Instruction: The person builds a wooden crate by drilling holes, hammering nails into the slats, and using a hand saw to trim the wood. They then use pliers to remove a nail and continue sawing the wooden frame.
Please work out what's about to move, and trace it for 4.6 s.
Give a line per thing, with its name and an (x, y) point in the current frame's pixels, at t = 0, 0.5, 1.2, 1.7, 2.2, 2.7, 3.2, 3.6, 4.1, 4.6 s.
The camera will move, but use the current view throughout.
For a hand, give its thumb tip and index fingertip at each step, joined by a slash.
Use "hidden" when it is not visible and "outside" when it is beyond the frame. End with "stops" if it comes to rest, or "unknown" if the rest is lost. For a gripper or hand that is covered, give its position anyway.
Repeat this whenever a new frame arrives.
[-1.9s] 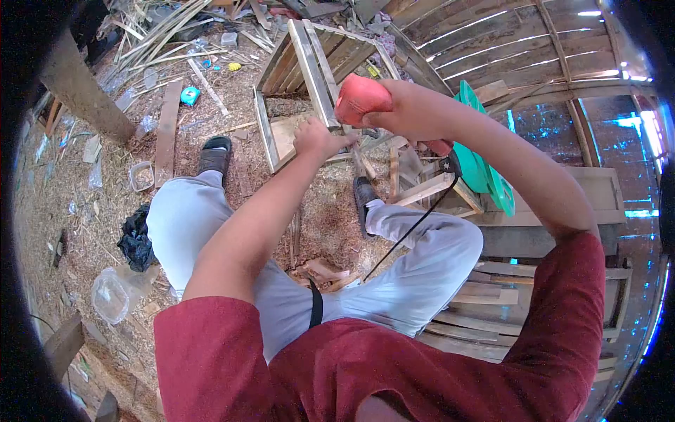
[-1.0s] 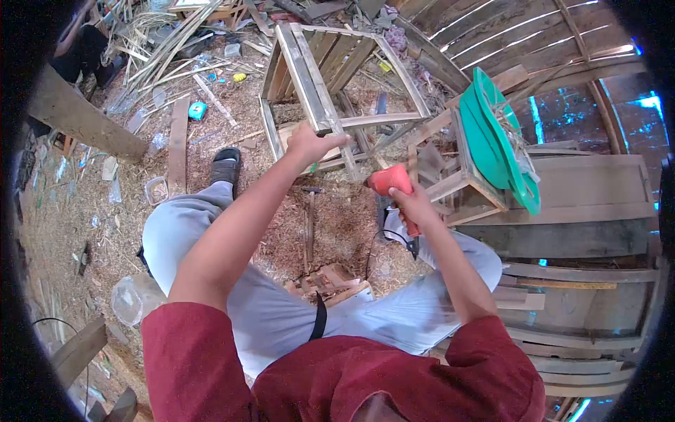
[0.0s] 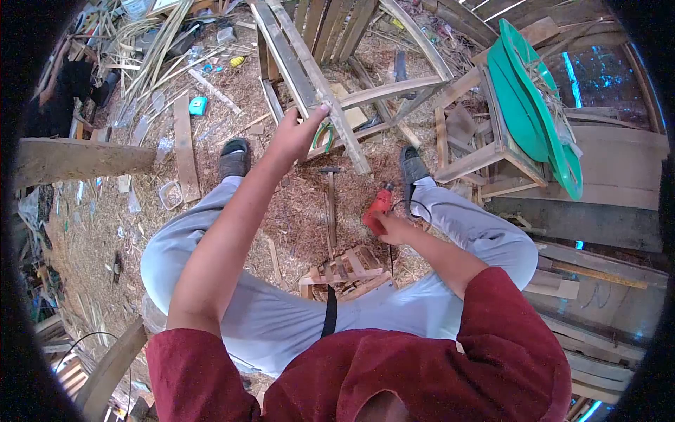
red corded electric drill: (378, 213) (390, 227) stops
wooden-handled hammer: (331, 200) (331, 200) (363, 191) (398, 134) (391, 138) (392, 139) (390, 139) (386, 145) stops
small metal nail: hidden hidden hidden (298, 84) (320, 97) (326, 104) stops
left hand: (327, 106)/(314, 111) (324, 107)/(322, 114) (270, 72)/(281, 70) (316, 88)/(316, 84) (318, 98)/(319, 93) (320, 105)/(321, 98) stops
right hand: (381, 235)/(376, 210) (344, 223)/(345, 211) (356, 198)/(358, 204) (375, 155)/(387, 164) (360, 160)/(375, 167) (362, 161)/(378, 169) (362, 161)/(374, 171) (362, 162)/(371, 176) stops

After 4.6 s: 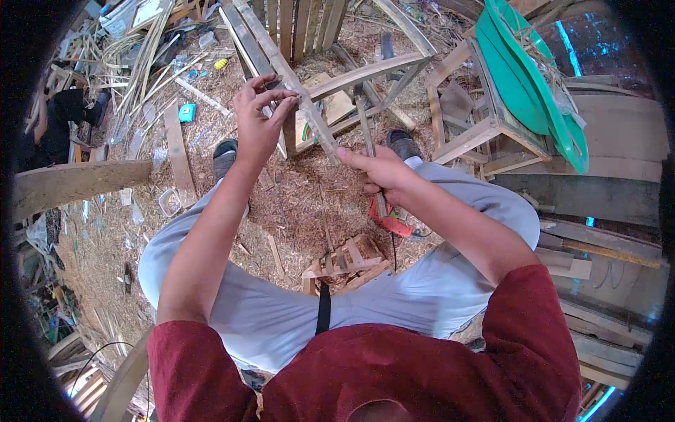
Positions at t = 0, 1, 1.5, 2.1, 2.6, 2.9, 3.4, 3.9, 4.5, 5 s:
wooden-handled hammer: (367, 132) (371, 136) (426, 60) (334, 107) (331, 110) (332, 110) (331, 113) (333, 113) (344, 107) (353, 106)
right hand: (337, 152)/(348, 164) (360, 145)/(367, 166) (434, 100)/(421, 115) (362, 134)/(369, 144) (363, 142)/(373, 151) (363, 142)/(373, 153) (363, 144)/(372, 154) (365, 143)/(369, 148) (358, 144)/(368, 152) (341, 150)/(355, 152)

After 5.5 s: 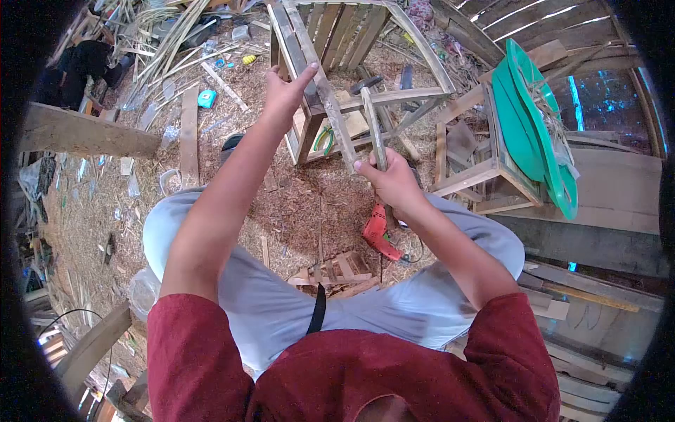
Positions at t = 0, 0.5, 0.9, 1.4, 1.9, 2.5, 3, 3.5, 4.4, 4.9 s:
wooden-handled hammer: (373, 124) (376, 127) (377, 127) (382, 125) (369, 131) (373, 129) (377, 130) (366, 132) (363, 137) (372, 127)
left hand: (317, 66)/(281, 67) (337, 77)/(310, 72) (333, 79)/(317, 74) (336, 80)/(312, 75) stops
right hand: (356, 164)/(371, 164) (359, 167)/(373, 170) (367, 159)/(375, 169) (396, 163)/(400, 174) (391, 162)/(395, 169) stops

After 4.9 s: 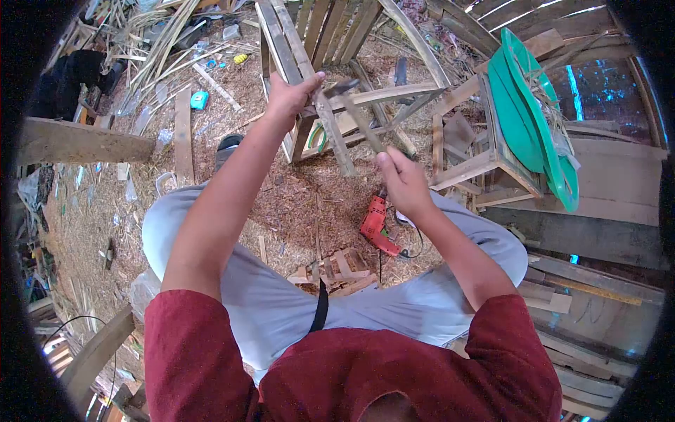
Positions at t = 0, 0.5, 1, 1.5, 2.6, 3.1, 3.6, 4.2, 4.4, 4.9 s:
wooden-handled hammer: (362, 122) (362, 126) (363, 124) (363, 121) (365, 132) (362, 141) (359, 126) (364, 123) (361, 119) (361, 118)
right hand: (379, 158)/(383, 164) (380, 158)/(383, 165) (381, 156)/(383, 163) (383, 153)/(385, 163) (382, 162)/(386, 168) (388, 164)/(395, 162) (398, 128)/(404, 116) (398, 122)/(405, 111) (396, 119)/(405, 109) (394, 118)/(399, 108)

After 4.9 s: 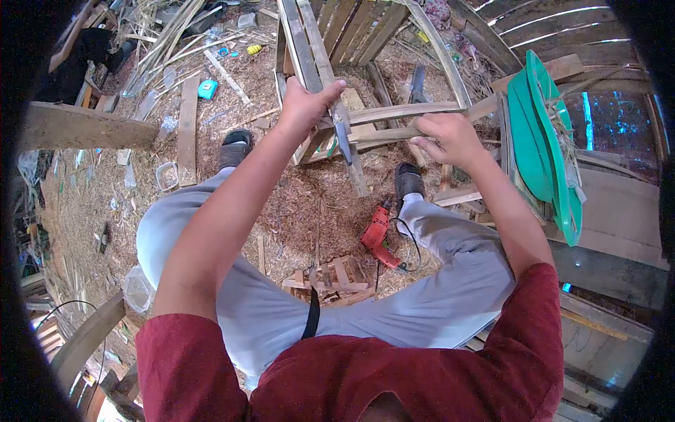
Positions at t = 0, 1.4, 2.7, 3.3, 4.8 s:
wooden-handled hammer: (380, 135) (383, 134) (379, 133) (381, 135) (392, 145)
right hand: (415, 140)/(421, 130) (409, 155)/(412, 167) (406, 155)/(412, 163) (408, 156)/(414, 164) (413, 161)/(413, 164)

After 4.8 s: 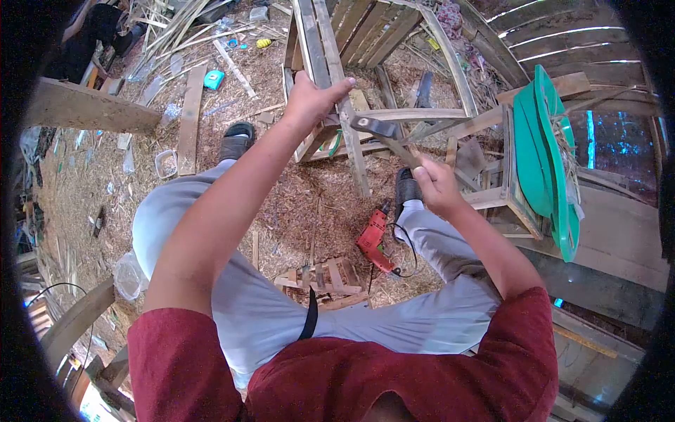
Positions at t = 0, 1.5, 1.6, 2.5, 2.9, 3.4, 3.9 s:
wooden-handled hammer: (398, 149) (385, 140) (389, 139) (389, 150) (388, 161) (389, 139) (386, 146)
right hand: (417, 167)/(417, 169) (411, 164)/(415, 171) (413, 163)/(417, 171) (411, 169)/(419, 173) (411, 173)/(420, 169) (413, 160)/(423, 155) (414, 160)/(426, 155)

